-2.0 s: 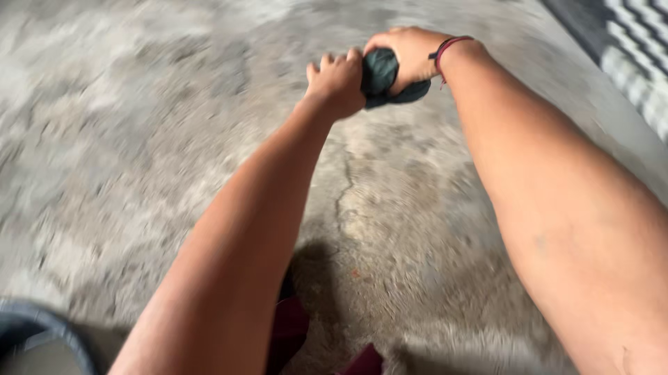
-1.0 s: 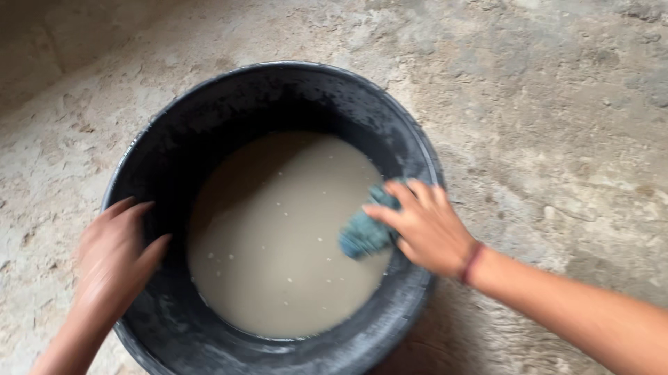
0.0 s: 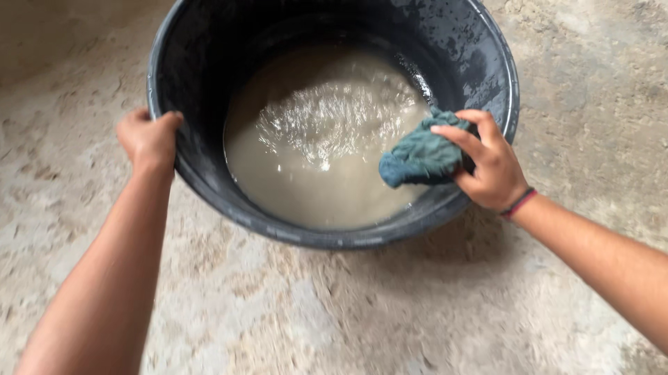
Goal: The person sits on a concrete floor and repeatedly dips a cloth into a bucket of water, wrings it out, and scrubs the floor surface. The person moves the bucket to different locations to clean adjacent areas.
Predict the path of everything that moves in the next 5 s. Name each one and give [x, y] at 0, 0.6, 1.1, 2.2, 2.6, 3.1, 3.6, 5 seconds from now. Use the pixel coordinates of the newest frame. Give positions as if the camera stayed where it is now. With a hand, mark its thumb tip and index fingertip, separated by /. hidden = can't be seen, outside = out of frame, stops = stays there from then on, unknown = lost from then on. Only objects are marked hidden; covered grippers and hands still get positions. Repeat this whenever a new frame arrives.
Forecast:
teal cleaning cloth: [426, 152] [424, 84] [380, 50] [363, 60] [364, 4] outside outside outside
large black plastic tub: [332, 104] [343, 24] outside outside outside outside outside outside
left hand: [176, 119]/[168, 120] [222, 114]/[187, 97] [306, 100]/[283, 77] [324, 128]/[322, 121] [324, 63]/[325, 58] outside outside outside
right hand: [455, 166]/[438, 130] [446, 99]/[434, 64] [402, 67]/[393, 27] [386, 74]/[368, 39] [387, 19]/outside outside outside outside

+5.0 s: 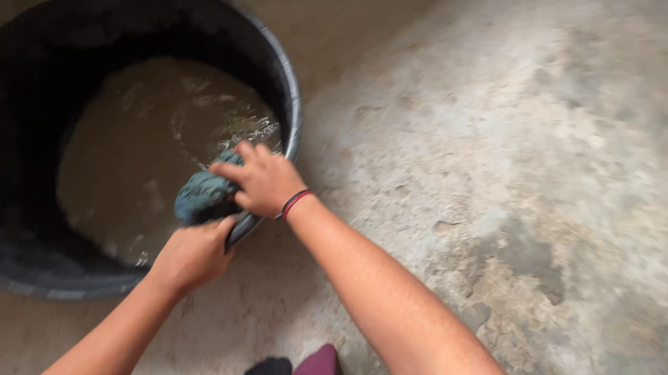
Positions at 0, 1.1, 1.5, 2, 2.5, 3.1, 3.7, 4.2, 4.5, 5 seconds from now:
teal cleaning cloth: [209, 192] outside outside outside outside outside outside outside outside outside
large black plastic tub: [130, 144] outside outside outside outside outside outside outside stops
left hand: [230, 248]/[232, 225] outside outside outside outside outside outside [382, 324]/[381, 311] outside outside
right hand: [236, 195]/[213, 169] outside outside outside outside outside outside outside outside outside

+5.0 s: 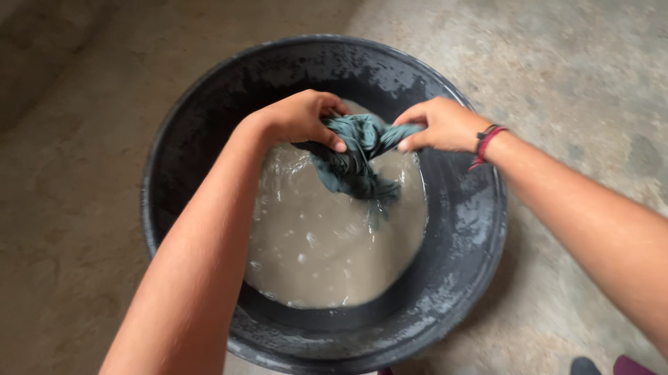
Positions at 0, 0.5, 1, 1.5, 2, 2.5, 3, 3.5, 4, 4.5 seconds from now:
teal cleaning cloth: [355, 149] [326, 96] [338, 163] [338, 163] [338, 163] [338, 163] [334, 159] [323, 192] [337, 190] [328, 184]
large black plastic tub: [324, 205] [324, 205] [318, 198] [299, 175] [355, 195] [318, 200] stops
left hand: [343, 155]/[347, 118] [266, 102]/[256, 77] [142, 213]/[98, 226] [161, 169]/[139, 186] [352, 127]/[341, 80] [386, 145]/[380, 138] [334, 176]/[321, 168] [278, 227]/[264, 225] [340, 176]/[333, 161] [295, 144]/[305, 130]
right hand: [402, 148]/[396, 129] [437, 39]/[436, 26] [475, 182]/[483, 180] [465, 147]/[482, 137] [519, 142]/[512, 131] [622, 174]/[615, 160] [400, 166]/[390, 149] [403, 199]/[398, 195] [363, 200]/[364, 175] [366, 172]/[370, 168]

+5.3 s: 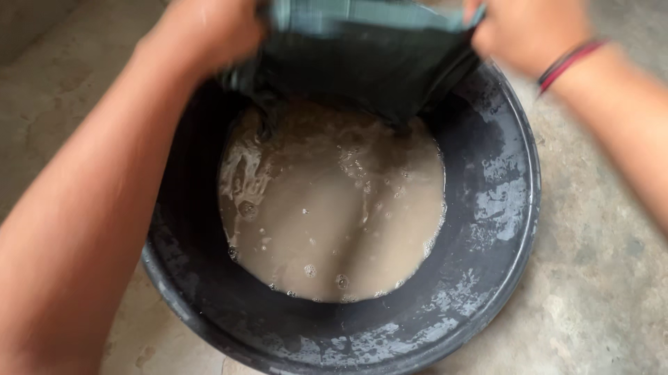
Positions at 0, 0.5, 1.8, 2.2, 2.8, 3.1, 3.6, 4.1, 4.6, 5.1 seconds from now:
teal cleaning cloth: [336, 156] [332, 153] [398, 69] [362, 127] [338, 168] [346, 199] [377, 123] [413, 100] [381, 158] [380, 170]

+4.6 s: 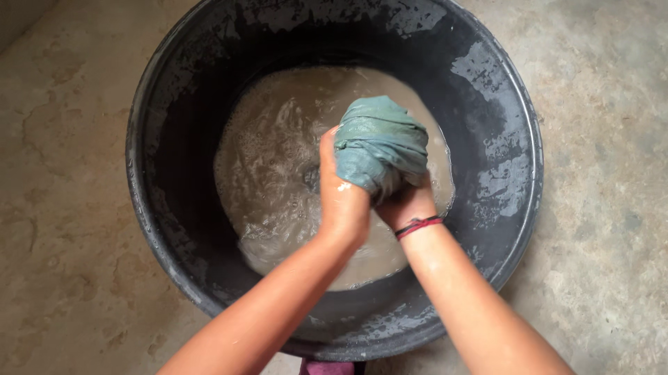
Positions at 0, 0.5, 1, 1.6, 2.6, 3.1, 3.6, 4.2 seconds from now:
teal cleaning cloth: [380, 146] [380, 158] [381, 184] [379, 232] outside outside outside outside
left hand: [364, 148]/[353, 125] [329, 140]/[339, 152] [372, 157]/[370, 163] [404, 199]/[393, 189] outside outside outside outside
right hand: [408, 147]/[383, 137] [378, 148]/[407, 129] [401, 144]/[389, 146] [370, 185]/[362, 168] outside unknown

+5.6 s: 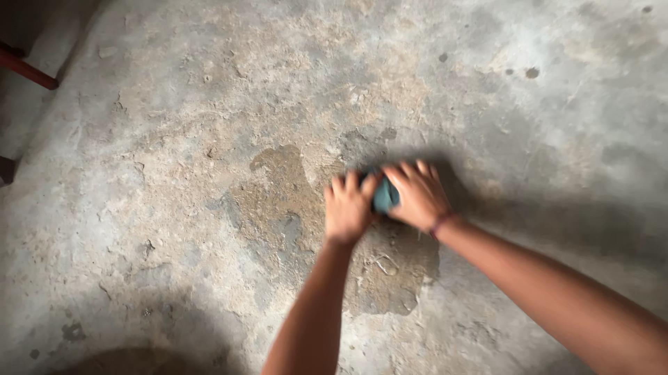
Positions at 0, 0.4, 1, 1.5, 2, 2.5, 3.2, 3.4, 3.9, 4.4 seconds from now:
teal cleaning cloth: [382, 194] [253, 171] [418, 241] [458, 191] [451, 213] [503, 200] [501, 191] [509, 234] [479, 326] [329, 156]
left hand: [372, 211]/[375, 172] [265, 188]/[247, 155] [419, 269]/[401, 223] [440, 196]/[449, 167] [449, 232]/[439, 195] [485, 222]/[481, 174] [489, 207]/[492, 173] [493, 249]/[501, 215] [463, 350]/[466, 298] [323, 184]/[315, 140]
right hand: [385, 209]/[384, 169] [270, 187]/[256, 153] [428, 260]/[415, 223] [460, 202]/[465, 168] [455, 230]/[456, 192] [501, 222]/[504, 173] [497, 208]/[508, 182] [505, 251]/[517, 224] [486, 331]/[487, 297] [344, 167]/[326, 139]

